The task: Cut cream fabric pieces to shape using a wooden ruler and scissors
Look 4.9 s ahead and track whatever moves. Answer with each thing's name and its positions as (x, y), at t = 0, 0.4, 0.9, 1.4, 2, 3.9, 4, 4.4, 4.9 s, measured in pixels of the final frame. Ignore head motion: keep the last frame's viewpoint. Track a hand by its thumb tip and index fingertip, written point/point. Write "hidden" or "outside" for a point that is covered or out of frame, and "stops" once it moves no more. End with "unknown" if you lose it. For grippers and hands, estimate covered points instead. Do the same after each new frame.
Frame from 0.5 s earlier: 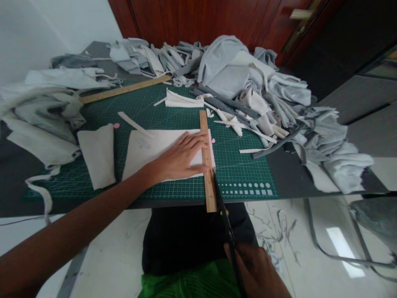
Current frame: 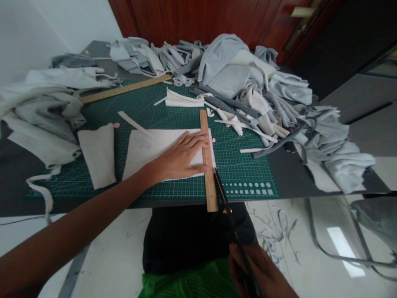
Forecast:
left hand: (210, 171)/(210, 151) (210, 171)/(210, 150) (211, 171)/(210, 151) (208, 170)/(214, 151) (221, 169)/(218, 175) (221, 169)/(215, 172) stops
right hand: (233, 244)/(231, 269) (227, 241)/(231, 271) (239, 245)/(242, 256) (239, 247)/(245, 262) (240, 246)/(247, 263) (238, 241)/(246, 256) unknown

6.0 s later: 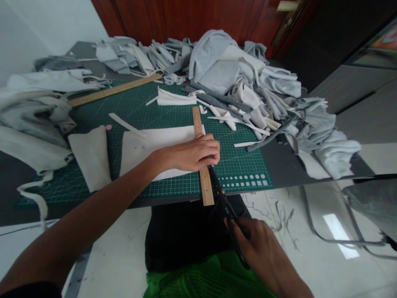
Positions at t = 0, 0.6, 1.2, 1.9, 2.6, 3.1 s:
short wooden ruler: (202, 153) (202, 153) (204, 151) (193, 148) (171, 140) (171, 140)
left hand: (218, 162)/(212, 166) (205, 144)/(211, 140) (212, 176)/(208, 175) (201, 191)/(200, 176) (210, 170)/(211, 168) (209, 168)/(211, 169)

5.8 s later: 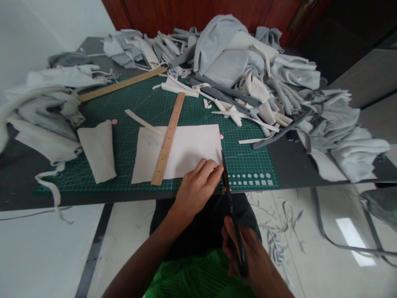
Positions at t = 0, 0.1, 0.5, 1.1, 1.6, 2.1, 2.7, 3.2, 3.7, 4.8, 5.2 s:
black tailor's scissors: hidden (229, 197) (228, 197) (229, 196) (233, 197) (235, 194) (244, 194) (245, 196) stops
large cream fabric panel: (179, 151) (179, 152) (178, 152) (178, 152) (182, 156) (182, 157) (188, 163) (190, 165) (191, 166) (194, 169) (194, 169)
left hand: (219, 173)/(220, 174) (219, 173)/(220, 174) (218, 174)/(219, 175) (218, 173)/(219, 175) (224, 177)/(225, 180) (216, 179)/(221, 176) (222, 187)/(228, 183) (226, 188)/(232, 183) (226, 191)/(233, 187) (232, 192)/(238, 187) (234, 195)/(238, 189)

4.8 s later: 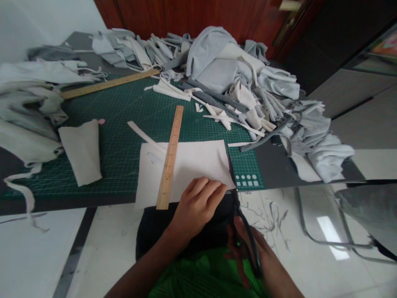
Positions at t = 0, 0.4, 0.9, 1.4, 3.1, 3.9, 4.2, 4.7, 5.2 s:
black tailor's scissors: (236, 196) (236, 197) (236, 197) (236, 196) (242, 199) stops
large cream fabric panel: (184, 171) (184, 172) (184, 171) (184, 171) (189, 179) stops
left hand: (221, 194)/(226, 188) (222, 196)/(226, 190) (223, 196)/(225, 190) (223, 196)/(226, 190) (228, 208)/(230, 201) stops
right hand: (236, 218)/(226, 236) (235, 219)/(226, 235) (231, 224)/(226, 234) (226, 245)/(228, 247) (240, 215)/(235, 239) (238, 209)/(234, 236) (238, 209)/(236, 234) unknown

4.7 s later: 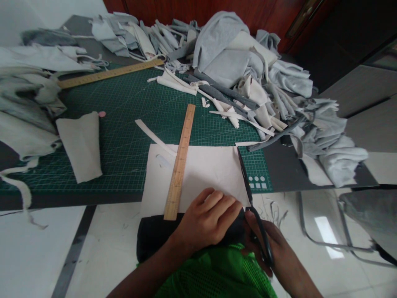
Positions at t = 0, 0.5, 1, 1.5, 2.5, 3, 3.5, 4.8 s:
black tailor's scissors: (250, 201) (250, 200) (250, 200) (251, 201) (250, 187) (274, 183) (254, 196) (244, 193)
left hand: (236, 211)/(239, 205) (236, 211)/(239, 204) (236, 211)/(239, 204) (232, 208)/(237, 202) (227, 205)/(231, 200) (219, 192)/(227, 172) (220, 189)/(227, 165) (224, 189)/(233, 169)

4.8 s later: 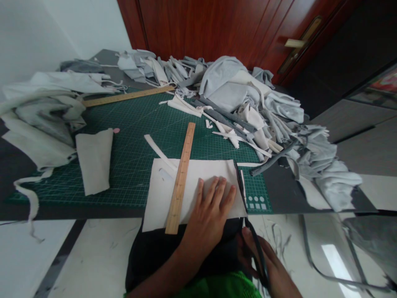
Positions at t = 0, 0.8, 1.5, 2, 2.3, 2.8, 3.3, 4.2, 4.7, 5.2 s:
black tailor's scissors: (246, 214) (245, 213) (246, 213) (252, 210) (263, 204) (252, 208) (246, 206) (244, 204) (245, 204) (271, 203)
left hand: (226, 208)/(235, 188) (223, 208)/(235, 189) (223, 207)/(235, 189) (224, 207)/(235, 189) (225, 207)/(233, 188) (229, 212)/(233, 187) (229, 212)/(234, 186) (229, 213)/(234, 187) (232, 214)/(234, 188) (234, 215)/(237, 193)
right hand: (243, 236)/(236, 247) (239, 256)/(236, 236) (241, 253)/(236, 254) (249, 233)/(249, 261) (263, 225)/(256, 246) (254, 231)/(256, 253) (246, 217)/(244, 239) (242, 215)/(240, 234) (239, 215)/(242, 240) (271, 226)/(264, 248)

